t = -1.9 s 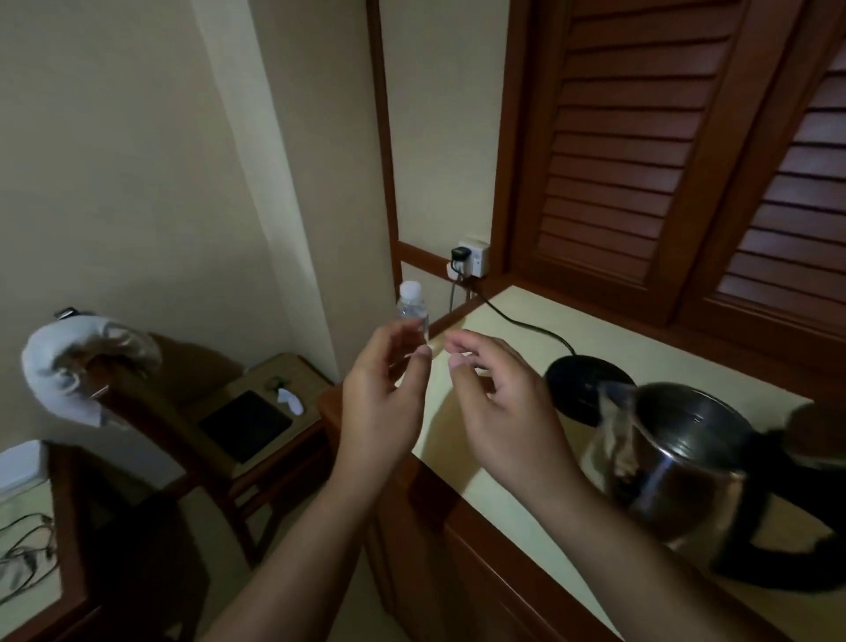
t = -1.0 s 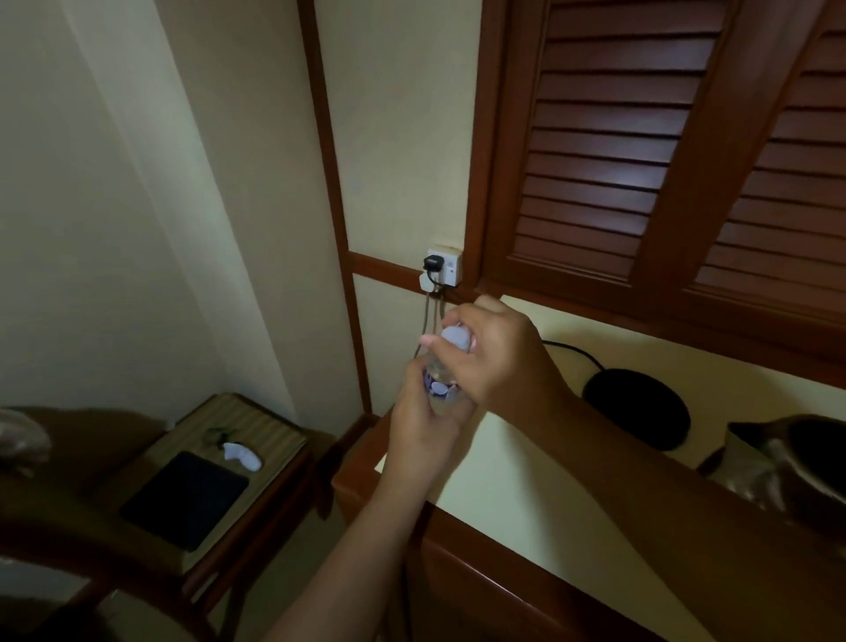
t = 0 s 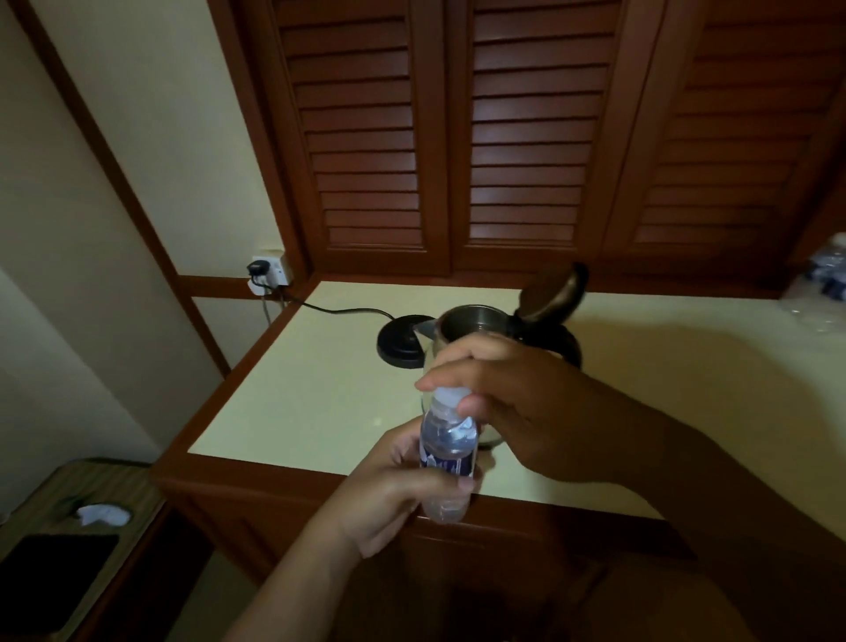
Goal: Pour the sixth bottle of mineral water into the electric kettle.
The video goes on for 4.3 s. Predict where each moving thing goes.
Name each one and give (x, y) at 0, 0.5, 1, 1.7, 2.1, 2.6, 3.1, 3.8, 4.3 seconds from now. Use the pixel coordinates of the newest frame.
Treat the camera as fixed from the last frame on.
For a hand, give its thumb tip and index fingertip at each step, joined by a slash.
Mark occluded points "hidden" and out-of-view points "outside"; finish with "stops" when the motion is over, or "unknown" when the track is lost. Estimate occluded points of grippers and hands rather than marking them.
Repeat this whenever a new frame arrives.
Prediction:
small clear plastic water bottle: (448, 454) (447, 437) (400, 360) (395, 314) (397, 307) (410, 294) (414, 281) (406, 308) (444, 462)
white plastic bottle cap: (451, 394) (564, 457) (533, 450) hidden hidden hidden hidden (557, 454) (525, 451)
left hand: (469, 491)/(479, 446) (488, 466)/(476, 414) (439, 377)/(426, 334) (402, 335)/(403, 281) (391, 328)/(409, 278) (391, 323)/(419, 274) (398, 311)/(431, 273) (421, 333)/(410, 274) (465, 511)/(465, 439)
right hand: (457, 399)/(423, 380) (561, 460)/(563, 455) (513, 452)/(560, 407) (515, 454)/(558, 404) (516, 454)/(560, 404) (516, 455)/(559, 405) (516, 454)/(558, 404) (545, 464)/(556, 437) (514, 476)/(520, 431)

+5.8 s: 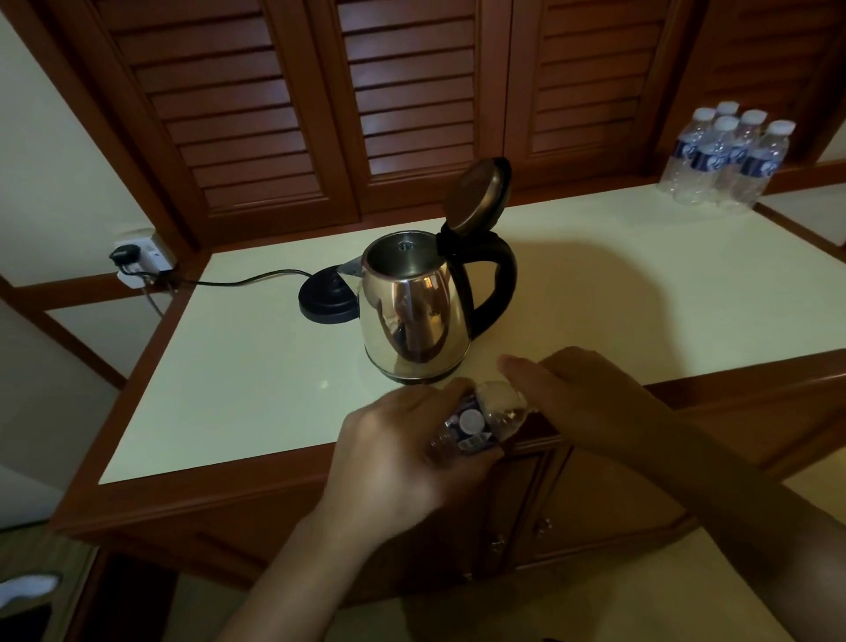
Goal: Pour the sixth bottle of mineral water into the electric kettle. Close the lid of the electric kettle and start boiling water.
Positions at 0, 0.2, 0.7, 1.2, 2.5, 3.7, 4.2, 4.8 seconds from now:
small clear plastic water bottle: (473, 422) (483, 410) (590, 330) (760, 225) (753, 167) (779, 148) hidden hidden
white plastic bottle cap: hidden hidden (645, 279) (794, 170) (755, 135) (785, 114) hidden hidden
left hand: (489, 454)/(467, 387) (508, 448)/(471, 377) (575, 376)/(568, 339) (748, 269)/(741, 240) (747, 196)/(716, 185) (680, 246)/(684, 217) (577, 297)/(561, 268) (382, 309)/(379, 290)
right hand: (501, 358)/(546, 416) (509, 358)/(551, 409) (633, 322)/(631, 270) (810, 217)/(805, 184) (760, 198)/(772, 178) (754, 221)/(747, 208) (618, 269)/(603, 254) (493, 226)/(497, 201)

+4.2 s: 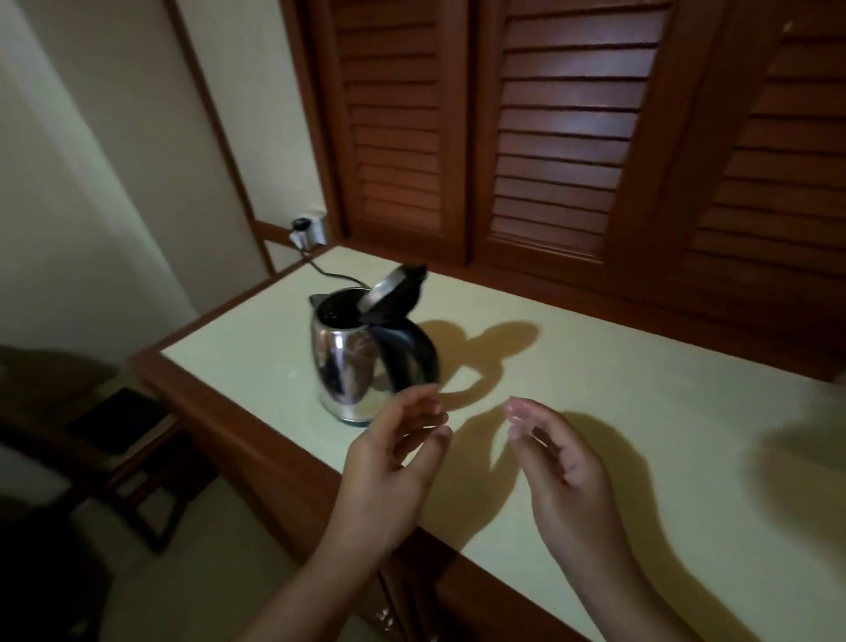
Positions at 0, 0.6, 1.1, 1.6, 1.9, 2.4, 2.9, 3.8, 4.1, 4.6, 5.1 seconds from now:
steel electric kettle with black lid and handle: (357, 357) (357, 357) (352, 356) (349, 354) (348, 353) (344, 351) (346, 353) (355, 353) (354, 349) (341, 276) (357, 271)
left hand: (443, 430)/(440, 392) (288, 339)/(291, 324) (274, 351)/(276, 338) (290, 311)/(291, 287) (312, 320)/(312, 283) (313, 328)/(311, 293) (319, 373)/(326, 325) (354, 409)/(341, 323) (349, 403)/(337, 317) (340, 318)/(330, 247) (353, 305)/(351, 241)
right hand: (513, 434)/(507, 408) (362, 320)/(403, 301) (317, 292)/(349, 272) (296, 307)/(331, 298) (298, 311)/(331, 302) (296, 319)/(332, 304) (396, 373)/(432, 324) (400, 386)/(416, 382) (396, 381)/(422, 383) (379, 298)/(380, 293) (390, 290)/(390, 285)

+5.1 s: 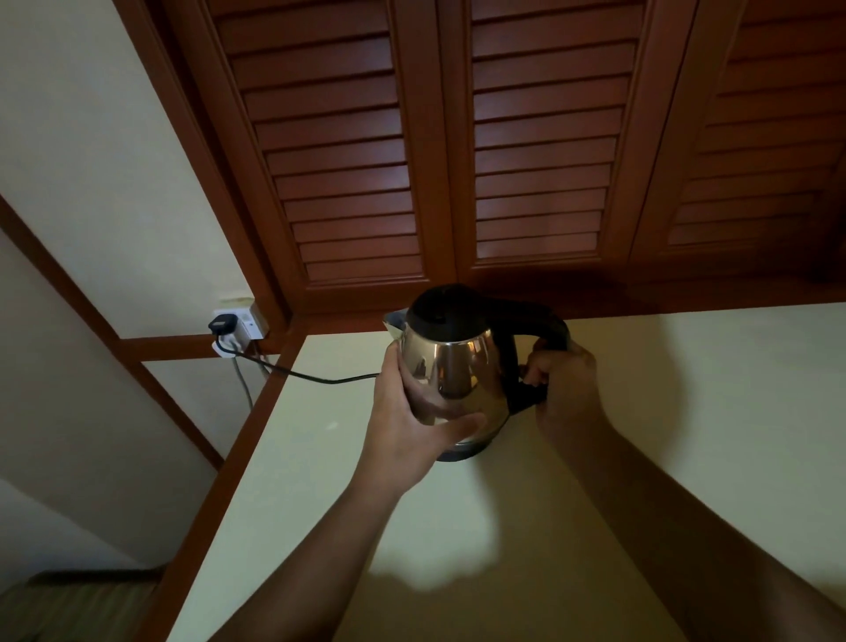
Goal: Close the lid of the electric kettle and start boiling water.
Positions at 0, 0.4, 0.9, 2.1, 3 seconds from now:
left hand: (492, 423)/(426, 333) (477, 415)/(417, 333) (477, 417)/(404, 334) (465, 431)/(406, 349) (397, 407)/(410, 398)
right hand: (528, 381)/(544, 375) (513, 368)/(524, 363) (510, 365)/(518, 358) (506, 345)/(534, 306) (505, 340)/(516, 298)

